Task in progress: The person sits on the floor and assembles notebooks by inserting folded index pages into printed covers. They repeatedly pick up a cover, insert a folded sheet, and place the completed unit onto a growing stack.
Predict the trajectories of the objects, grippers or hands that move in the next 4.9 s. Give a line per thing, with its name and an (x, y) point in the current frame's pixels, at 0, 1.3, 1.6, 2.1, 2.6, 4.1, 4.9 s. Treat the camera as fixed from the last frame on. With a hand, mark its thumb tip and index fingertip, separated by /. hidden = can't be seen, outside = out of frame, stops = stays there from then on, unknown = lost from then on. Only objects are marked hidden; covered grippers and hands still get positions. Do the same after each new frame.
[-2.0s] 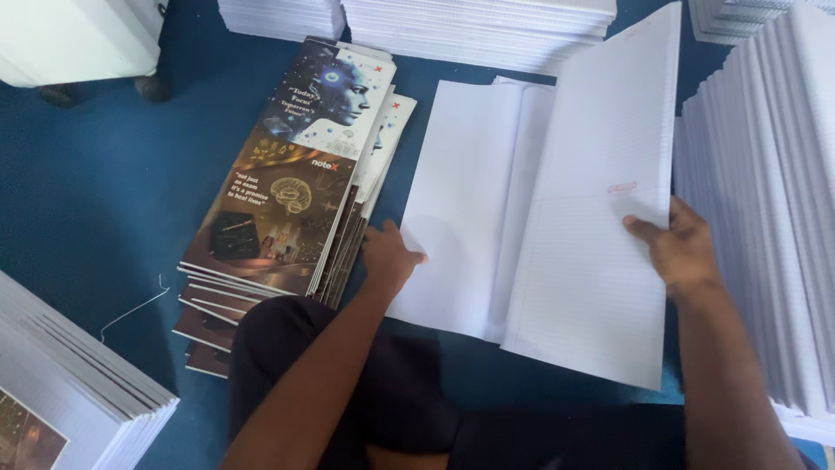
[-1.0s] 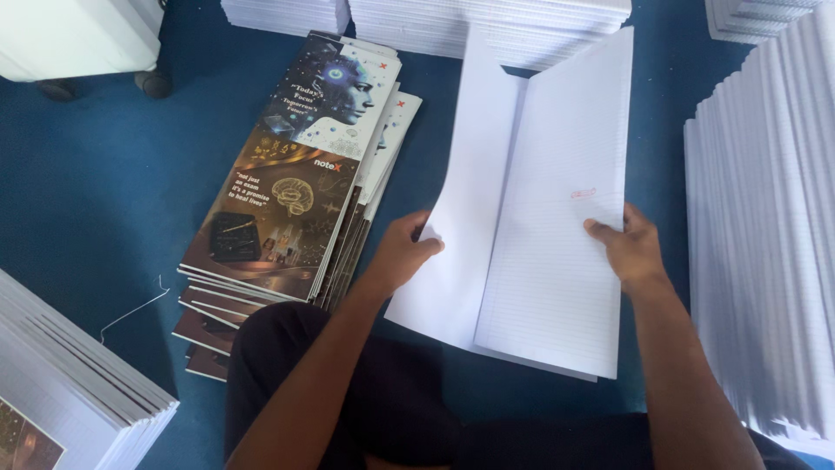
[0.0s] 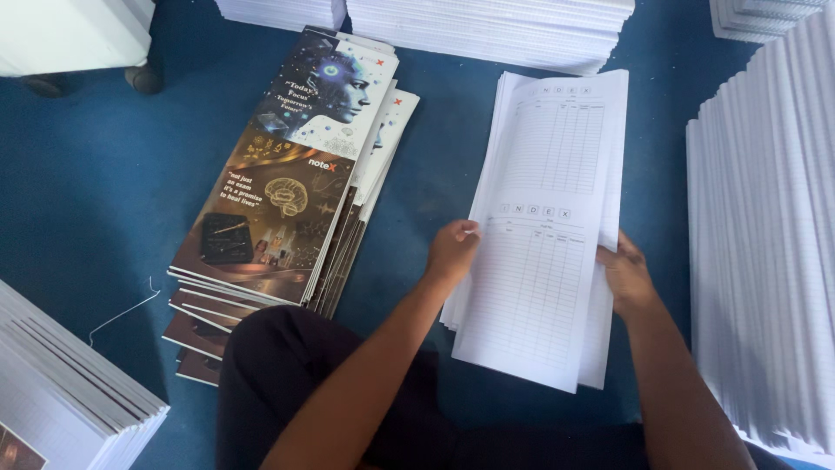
bundle of ruled pages: (604, 242) (601, 234) (602, 227) (596, 218) (600, 217) hidden hidden
left hand: (481, 232)/(479, 225) (476, 208)/(460, 200) (473, 198)/(489, 200) (475, 199)/(488, 196) (471, 201)/(482, 197) (496, 206)/(500, 202) (497, 217)/(503, 209)
right hand: (589, 244)/(593, 224) (577, 241)/(588, 222) (576, 239)/(587, 218) (576, 236)/(588, 217) (581, 227)/(582, 217) (564, 236)/(583, 222) (561, 233)/(569, 226)

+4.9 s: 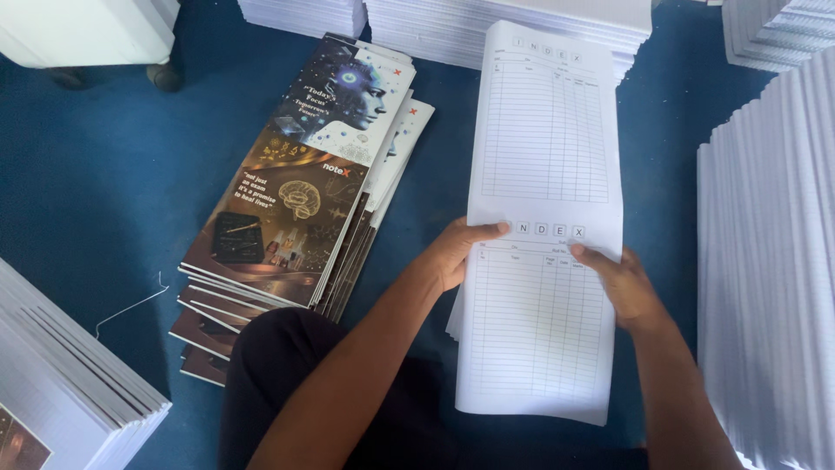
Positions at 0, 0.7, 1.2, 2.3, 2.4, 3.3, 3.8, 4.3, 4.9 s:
folded white index sheet: (544, 222) (553, 234) (553, 230) (530, 238) (533, 238) (547, 247) (539, 265) (537, 263) (538, 258)
left hand: (510, 226)/(513, 218) (510, 234)/(518, 225) (485, 144)/(500, 152) (456, 65)/(438, 41) (465, 71)/(446, 51) (486, 233)/(496, 245) (489, 253)/(493, 260) (487, 251)/(492, 257) (486, 287)/(485, 287)
right hand: (572, 245)/(579, 238) (633, 221)/(604, 225) (580, 227)/(587, 214) (571, 242)/(573, 226) (572, 240)/(574, 225) (577, 240)/(583, 234) (566, 261)/(569, 261) (557, 276)/(560, 280) (561, 270)/(568, 265)

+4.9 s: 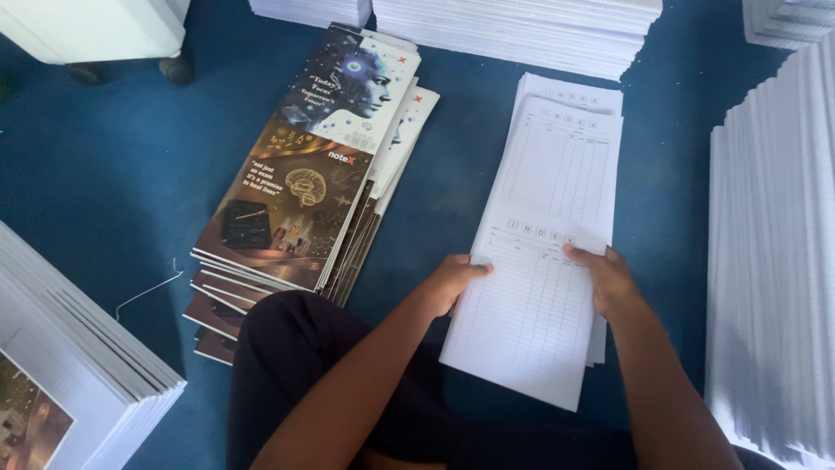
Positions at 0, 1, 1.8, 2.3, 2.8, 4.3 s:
folded white index sheet: (543, 238) (539, 237) (539, 228) (537, 225) (539, 226) (624, 208)
printed noteX cover: (313, 148) (313, 148) (307, 147) (323, 147) (337, 148) (461, 195)
left hand: (491, 267)/(490, 268) (490, 278)/(487, 278) (363, 203)/(323, 171) (370, 209)/(353, 196) (384, 207)/(380, 182) (506, 260)/(491, 203)
right hand: (565, 248)/(574, 245) (558, 261)/(563, 254) (562, 249)/(567, 241) (559, 249)/(567, 242) (560, 248)/(567, 241) (649, 233)/(661, 224)

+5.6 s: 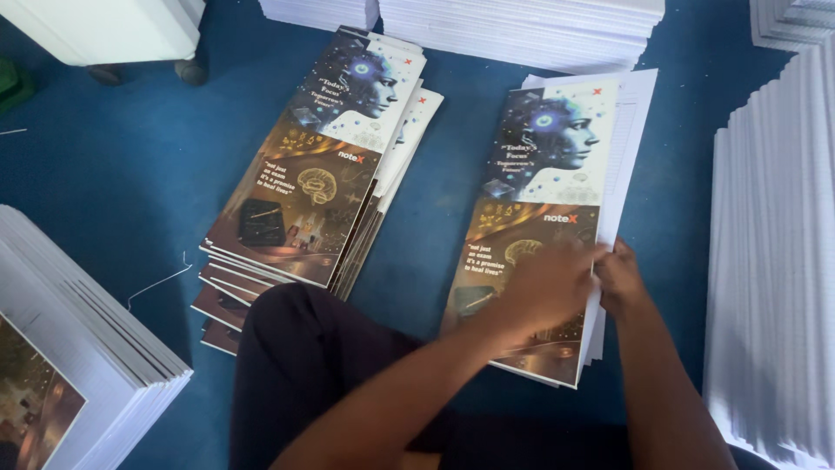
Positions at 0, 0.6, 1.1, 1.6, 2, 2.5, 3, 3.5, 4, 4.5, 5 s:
folded white index sheet: (624, 183) (607, 214) (606, 214) (626, 190) (635, 154) (641, 97) hidden hidden hidden hidden hidden
printed noteX cover: (536, 219) (526, 227) (528, 226) (541, 201) (548, 193) (548, 194) (546, 196) (553, 190) (562, 193) (541, 215) (536, 226)
left hand: (587, 282)/(596, 246) (468, 231)/(465, 229) (471, 224)/(469, 209) (474, 204)/(484, 190) (478, 198)/(489, 185) (478, 198)/(490, 185) (476, 203)/(482, 178) (478, 202)/(488, 177) (493, 203)/(497, 184) (489, 217)/(490, 202) (487, 228)/(484, 213)
right hand: (589, 244)/(583, 231) (580, 250)/(581, 239) (581, 256)/(582, 240) (589, 240)/(589, 224) (594, 237)/(594, 218) (590, 234)/(589, 218) (583, 236)/(583, 224) (594, 245)/(606, 230) (604, 245)/(592, 238) (577, 257)/(580, 236) (588, 244)/(578, 245)

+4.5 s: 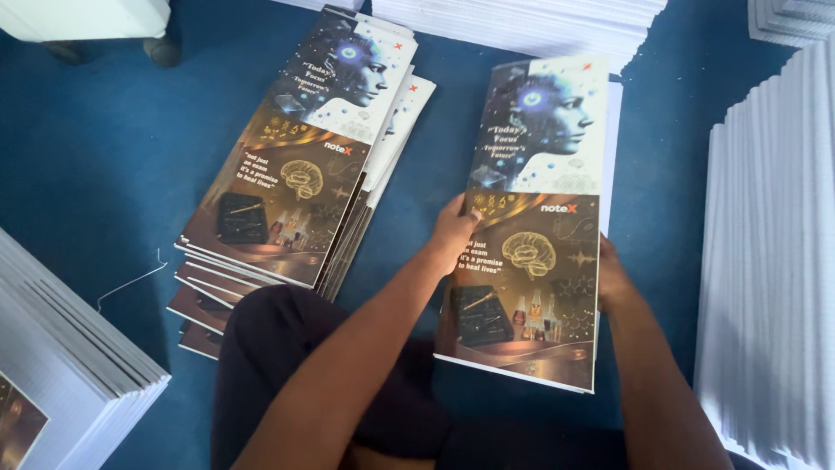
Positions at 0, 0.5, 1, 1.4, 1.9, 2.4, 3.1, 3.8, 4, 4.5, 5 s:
printed noteX cover: (532, 209) (527, 221) (524, 223) (524, 220) (509, 193) (369, 159) (45, 196) outside outside outside outside
left hand: (480, 211)/(481, 196) (477, 223)/(474, 206) (477, 221)/(475, 210) (478, 211)/(483, 216) (458, 182)/(460, 191) (309, 149)/(320, 153) outside/(7, 210) outside outside outside outside
right hand: (568, 252)/(570, 231) (579, 240)/(569, 240) (558, 252)/(562, 255) (560, 248)/(562, 244) (551, 224)/(555, 217) (434, 180)/(439, 172) (141, 197)/(145, 177) outside outside (43, 359)/(35, 326) (68, 345)/(48, 312)

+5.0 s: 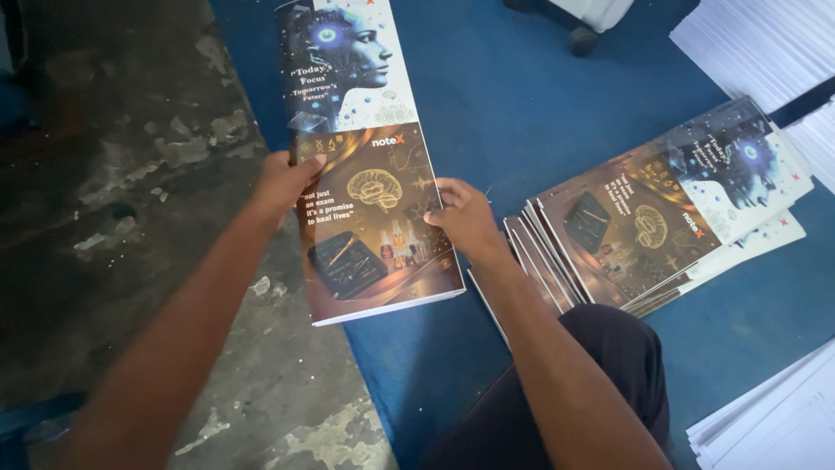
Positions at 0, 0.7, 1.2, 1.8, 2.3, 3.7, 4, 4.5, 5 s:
left hand: (319, 157)/(321, 162) (324, 154)/(311, 159) (327, 159)/(298, 164) (316, 163)/(300, 151) (328, 155)/(304, 119) (439, 93)/(442, 78) (619, 123)/(625, 109) outside outside
right hand: (428, 217)/(429, 186) (424, 211)/(432, 181) (425, 212)/(433, 181) (420, 215)/(426, 182) (421, 213)/(418, 184) (565, 171)/(560, 161) (678, 202)/(671, 190) outside outside

